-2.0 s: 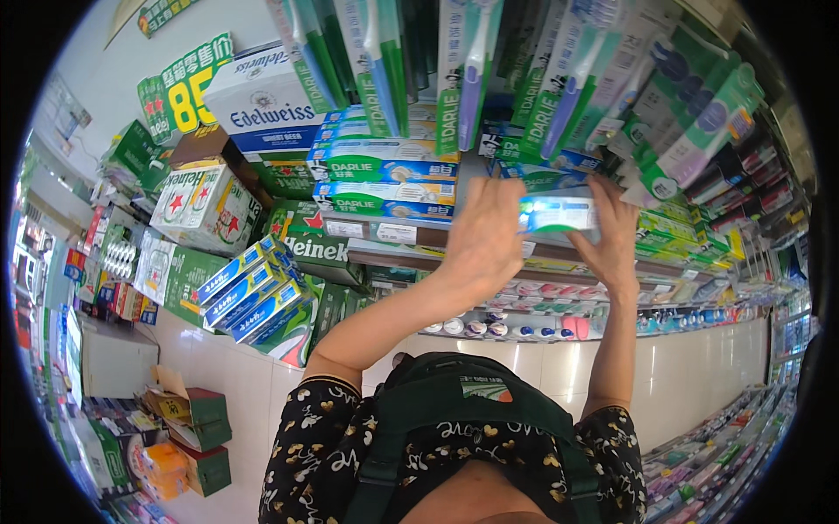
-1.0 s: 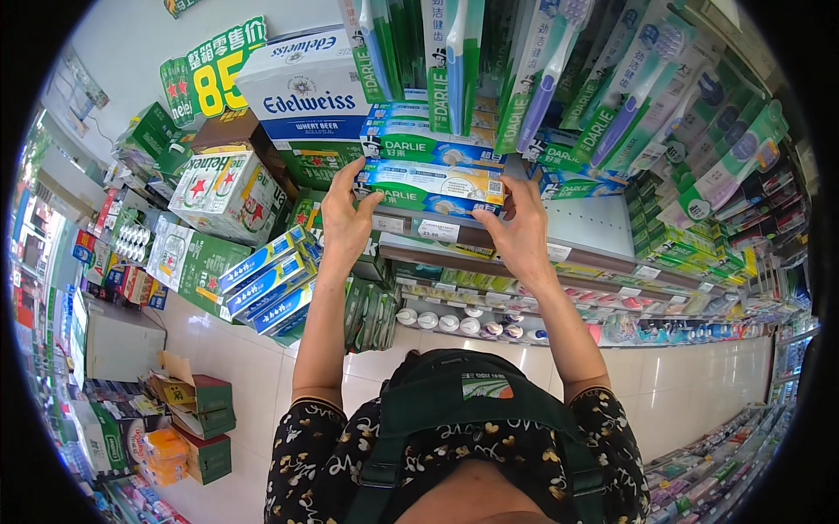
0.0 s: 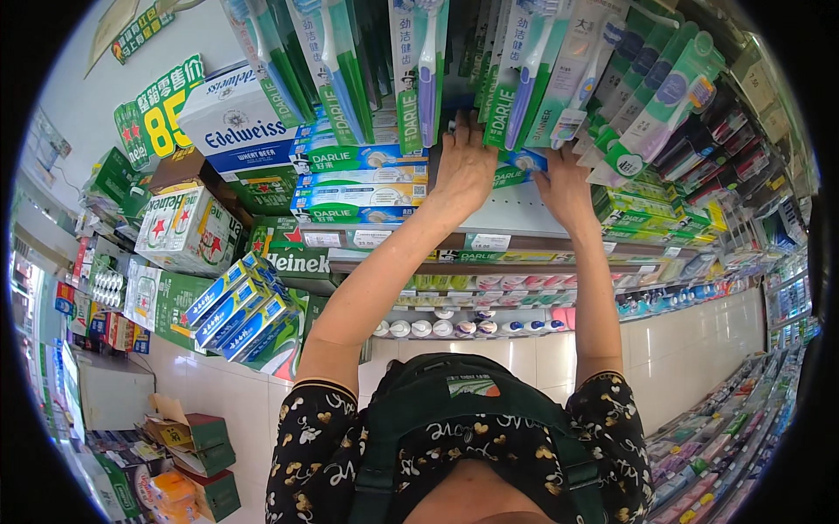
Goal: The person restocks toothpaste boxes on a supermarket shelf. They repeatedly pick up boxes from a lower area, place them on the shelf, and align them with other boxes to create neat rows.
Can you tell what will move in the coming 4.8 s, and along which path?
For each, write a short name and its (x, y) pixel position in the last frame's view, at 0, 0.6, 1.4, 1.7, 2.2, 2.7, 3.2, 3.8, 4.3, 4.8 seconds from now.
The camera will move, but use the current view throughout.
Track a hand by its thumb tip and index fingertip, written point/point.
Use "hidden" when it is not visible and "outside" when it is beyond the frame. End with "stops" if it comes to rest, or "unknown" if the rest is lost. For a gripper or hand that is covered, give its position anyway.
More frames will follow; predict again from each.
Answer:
blue and green Darlie toothpaste box: (509, 161) (487, 227) (361, 211) stops
blue and green Darlie toothpaste box: (513, 173) (513, 173) (492, 175) (509, 173) (517, 171) (523, 190) (365, 198) (357, 186) stops
blue and green Darlie toothpaste box: hidden hidden hidden hidden hidden (498, 153) (498, 153) (498, 153) (495, 161) (500, 201)
left hand: (481, 158)/(484, 136) (423, 241)/(429, 197) (367, 205)/(366, 181) (493, 209)/(489, 162) (484, 182)/(480, 164) (479, 212)/(493, 181) (309, 214)/(292, 172) (298, 192)/(284, 173) (473, 267)/(485, 239) (477, 208)/(490, 173)
right hand: (541, 172)/(545, 145) (523, 255)/(546, 208) (501, 182)/(495, 150) (534, 189)/(522, 163) (540, 205)/(537, 174) (552, 207)/(575, 170) (425, 219)/(444, 178) (416, 204)/(437, 162) (526, 168)/(520, 144) (508, 214)/(505, 182)

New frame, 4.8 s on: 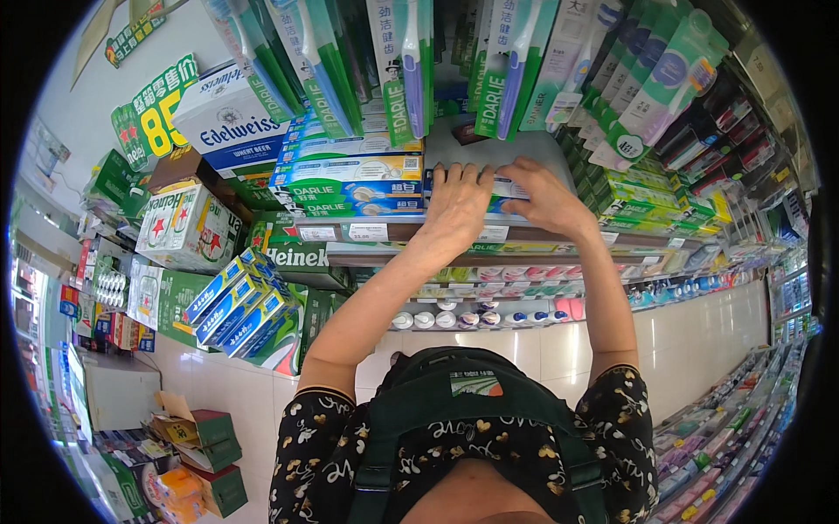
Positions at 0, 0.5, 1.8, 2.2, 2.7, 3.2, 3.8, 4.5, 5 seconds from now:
blue and green Darlie toothpaste box: hidden hidden hidden hidden (539, 155) (511, 258) (500, 260) (520, 261) (504, 209)
left hand: (474, 198)/(487, 162) (507, 214)/(488, 170) (508, 215)/(490, 170) (508, 213)/(489, 169) (509, 221)/(499, 186) (450, 258)/(440, 218) (457, 295)/(442, 238) (466, 291)/(447, 238) (450, 232)/(452, 192)
right hand: (506, 203)/(502, 171) (497, 124)/(504, 113) (496, 115)/(507, 103) (513, 114)/(525, 103) (567, 168)/(571, 157) (552, 283)/(566, 246) (581, 253)/(555, 233) (580, 259)/(569, 228) (555, 225)/(557, 189)

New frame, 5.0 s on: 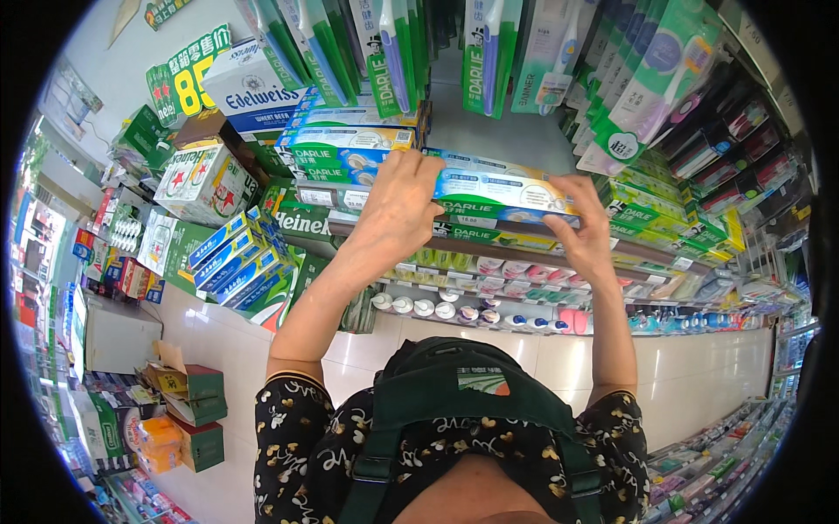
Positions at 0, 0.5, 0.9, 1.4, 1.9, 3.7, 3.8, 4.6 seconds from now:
blue and green Darlie toothpaste box: (492, 165) (492, 165) (492, 165) (492, 165) (492, 165) (345, 151) (344, 150) (354, 142)
blue and green Darlie toothpaste box: (496, 194) (494, 186) (497, 198) (352, 182) (359, 148) (355, 120) stops
left hand: (437, 208)/(442, 169) (435, 185)/(442, 172) (441, 209)/(454, 176) (294, 195)/(289, 158) (305, 158)/(302, 126) (308, 159)/(283, 131) (306, 156)/(280, 129) (290, 167)/(259, 148)
right hand: (548, 219)/(554, 182) (539, 202)/(538, 172) (550, 220)/(559, 185) (400, 206)/(419, 163) (404, 164)/(421, 129) (401, 169)/(431, 123) (402, 169)/(434, 123) (402, 183)/(433, 139)

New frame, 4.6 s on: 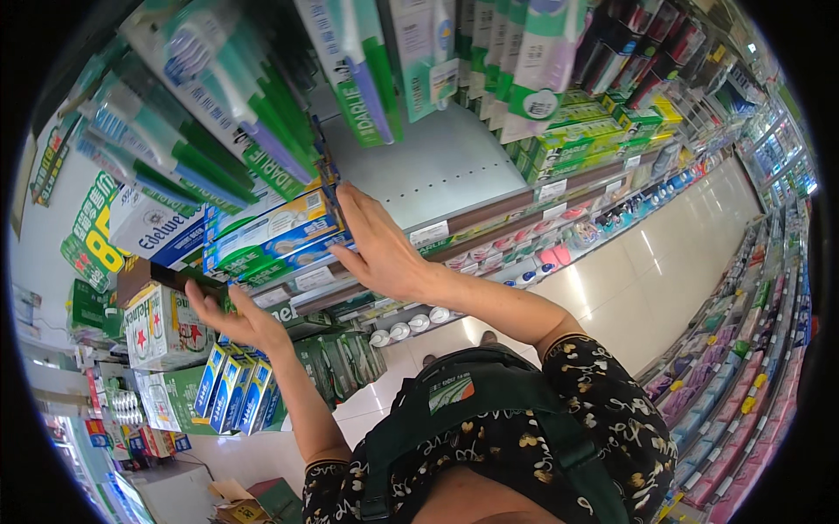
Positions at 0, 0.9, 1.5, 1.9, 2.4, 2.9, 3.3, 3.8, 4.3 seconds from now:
green and yellow Darlie toothpaste box: (577, 153) (590, 147) (449, 168) (487, 152) stops
green and yellow Darlie toothpaste box: hidden hidden (583, 154) (583, 154) (577, 157) (568, 184) (445, 184) (434, 184) (445, 156)
left hand: (230, 286)/(193, 284) (548, 183)/(553, 169) (368, 202)/(375, 173) (488, 208)/(493, 180) (528, 184)/(537, 154) (500, 226)/(502, 186) (370, 229)/(370, 190) (380, 209)/(388, 172) (508, 202)/(513, 164)
right hand: (339, 245)/(345, 186) (598, 157)/(599, 122) (476, 168)/(443, 147) (535, 183)/(529, 159) (589, 170)/(583, 141) (584, 192)/(584, 158) (478, 189)/(471, 159) (463, 181)/(453, 151) (561, 154)/(561, 126)

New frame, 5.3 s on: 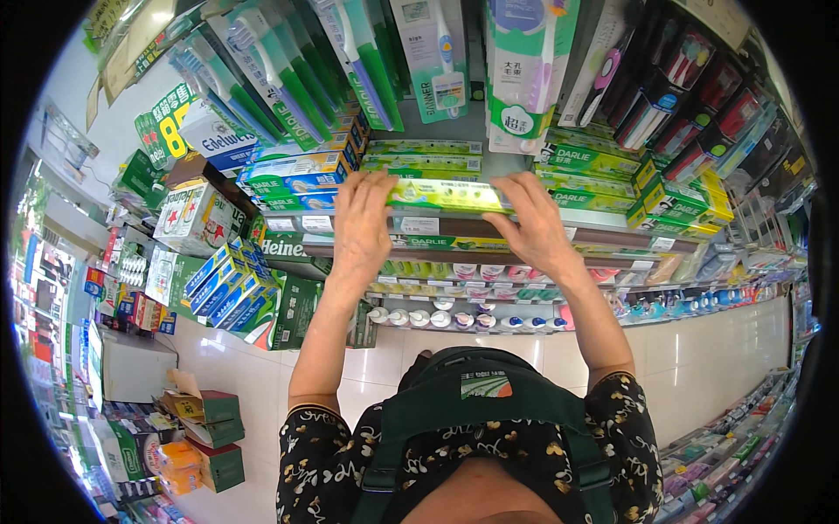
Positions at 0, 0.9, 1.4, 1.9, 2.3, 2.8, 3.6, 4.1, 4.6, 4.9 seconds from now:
green and yellow Darlie toothpaste box: (439, 195) (416, 158) (416, 158) (416, 158) (416, 158) (416, 158) (416, 158) (416, 158) (416, 158) hidden
green and yellow Darlie toothpaste box: (586, 195) (580, 190) (516, 210) (413, 186) (420, 168) stops
green and yellow Darlie toothpaste box: (590, 159) (590, 159) (590, 159) (590, 159) (590, 159) (576, 157) (422, 189) (420, 181) (417, 188) (414, 186)
left hand: (381, 211)/(393, 179) (538, 199)/(551, 181) (449, 233)/(462, 205) (357, 201)/(372, 177) (408, 214)/(425, 188) (543, 164)/(557, 132) (372, 207)/(381, 174) (376, 201)/(384, 169) (369, 209)/(379, 172) (431, 193)/(417, 149)
right hand: (491, 217)/(495, 181) (599, 216)/(597, 190) (562, 241)/(571, 202) (471, 202)/(478, 171) (502, 197)/(511, 167) (592, 176)/(593, 154) (474, 208)/(479, 176) (474, 196)/(477, 166) (466, 197)/(470, 170) (421, 137)/(433, 119)

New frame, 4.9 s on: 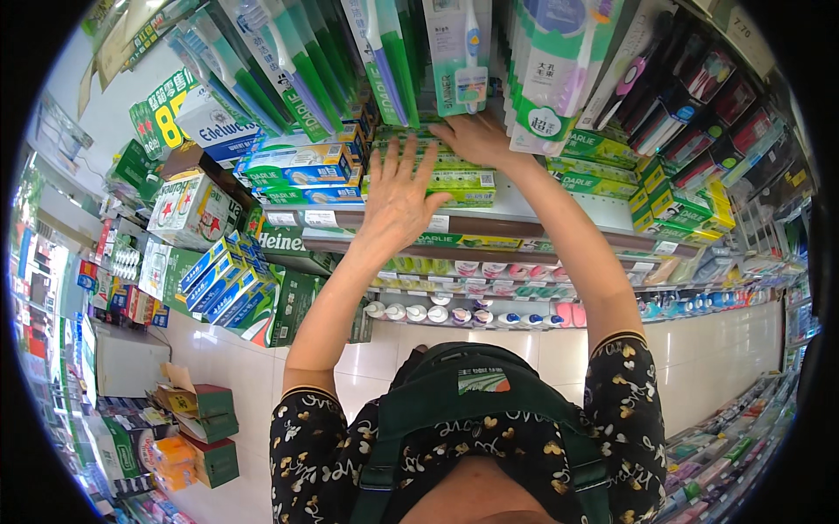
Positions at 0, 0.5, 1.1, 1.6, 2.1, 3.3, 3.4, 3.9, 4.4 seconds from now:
green and yellow Darlie toothpaste box: (594, 178) (594, 178) (592, 179) (580, 199) (443, 149) (433, 144) stops
green and yellow Darlie toothpaste box: (598, 145) (598, 145) (598, 145) (598, 145) (598, 145) (542, 207) (499, 212) (428, 175) (423, 170)
left hand: (443, 189)/(431, 144) (448, 195)/(442, 153) (565, 198)/(566, 161) (517, 216)/(535, 181) (370, 166)/(383, 131) (472, 227)/(488, 187) (432, 227)/(444, 189) (374, 193)/(369, 156) (526, 242)/(541, 207)
right hand: (433, 132)/(445, 114) (431, 129)/(444, 113) (606, 194)/(604, 170) (600, 224)/(612, 188) (476, 165)/(484, 133) (593, 234)/(602, 212) (568, 222)/(576, 204) (483, 194)/(498, 161) (578, 174)/(579, 148)

